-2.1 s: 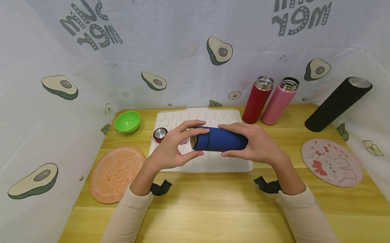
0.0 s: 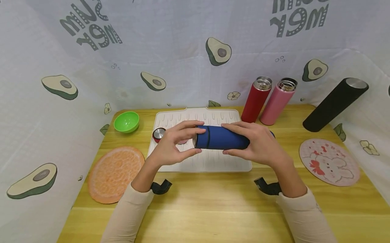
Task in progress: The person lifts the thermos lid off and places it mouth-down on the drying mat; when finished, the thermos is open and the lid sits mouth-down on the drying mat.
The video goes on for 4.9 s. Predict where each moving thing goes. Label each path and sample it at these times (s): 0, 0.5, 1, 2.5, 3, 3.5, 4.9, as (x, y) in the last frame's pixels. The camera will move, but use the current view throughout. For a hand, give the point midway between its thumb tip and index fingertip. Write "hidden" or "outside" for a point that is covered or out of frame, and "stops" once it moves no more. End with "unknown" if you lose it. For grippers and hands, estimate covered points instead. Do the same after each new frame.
left hand: (210, 142) (207, 134) (208, 139) (208, 133) (208, 139) (208, 134) (208, 139)

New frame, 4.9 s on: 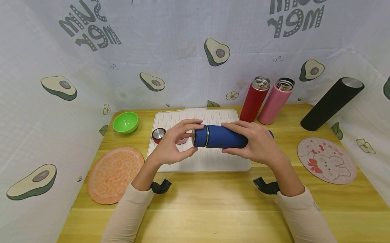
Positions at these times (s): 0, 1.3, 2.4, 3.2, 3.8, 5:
blue thermos body: (238, 137) (248, 126) (306, 105) (297, 102) stops
blue thermos lid: (200, 136) (196, 129) (200, 134) (201, 136) stops
left hand: (207, 139) (203, 128) (210, 133) (209, 134) (209, 135) (215, 139)
right hand: (231, 140) (255, 126) (319, 97) (312, 94) (311, 94) (330, 103)

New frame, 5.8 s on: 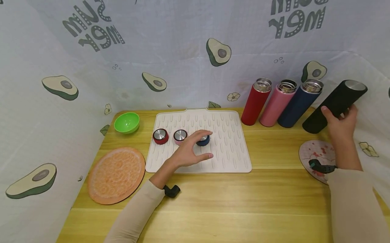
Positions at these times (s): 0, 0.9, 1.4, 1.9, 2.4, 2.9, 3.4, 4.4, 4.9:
black thermos body: (330, 110) (318, 117) (290, 117) (250, 124) (229, 136) (228, 137) (232, 137) stops
black thermos lid: (353, 89) (324, 91) (282, 90) (224, 113) (200, 134) (199, 135) (198, 134) stops
left hand: (220, 145) (210, 132) (208, 126) (210, 128) (212, 135) (212, 137) (212, 135) (208, 130) (207, 133)
right hand: (345, 104) (330, 107) (297, 106) (250, 124) (228, 138) (227, 139) (227, 139) (222, 136) (222, 138)

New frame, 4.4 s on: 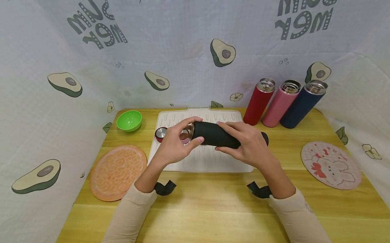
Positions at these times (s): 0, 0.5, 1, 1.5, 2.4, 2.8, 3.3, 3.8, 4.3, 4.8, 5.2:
black thermos lid: (199, 132) (199, 134) (201, 138) (199, 138) (202, 131) (204, 137) (202, 136) (203, 133) stops
left hand: (211, 131) (210, 134) (213, 142) (211, 141) (212, 133) (211, 140) (211, 138) (208, 129) (211, 136) (213, 140) (211, 132)
right hand: (224, 138) (224, 139) (229, 142) (226, 142) (229, 138) (232, 142) (231, 141) (229, 138) (232, 139) stops

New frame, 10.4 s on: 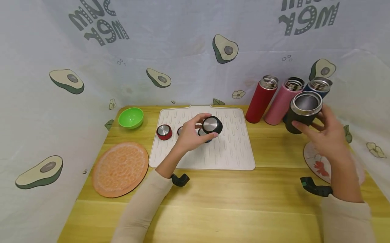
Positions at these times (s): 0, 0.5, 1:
black thermos body: (303, 112) (338, 107) (335, 104)
black thermos lid: (212, 126) (222, 131) (229, 135)
left hand: (222, 125) (233, 130) (239, 133)
right hand: (313, 111) (351, 102) (348, 99)

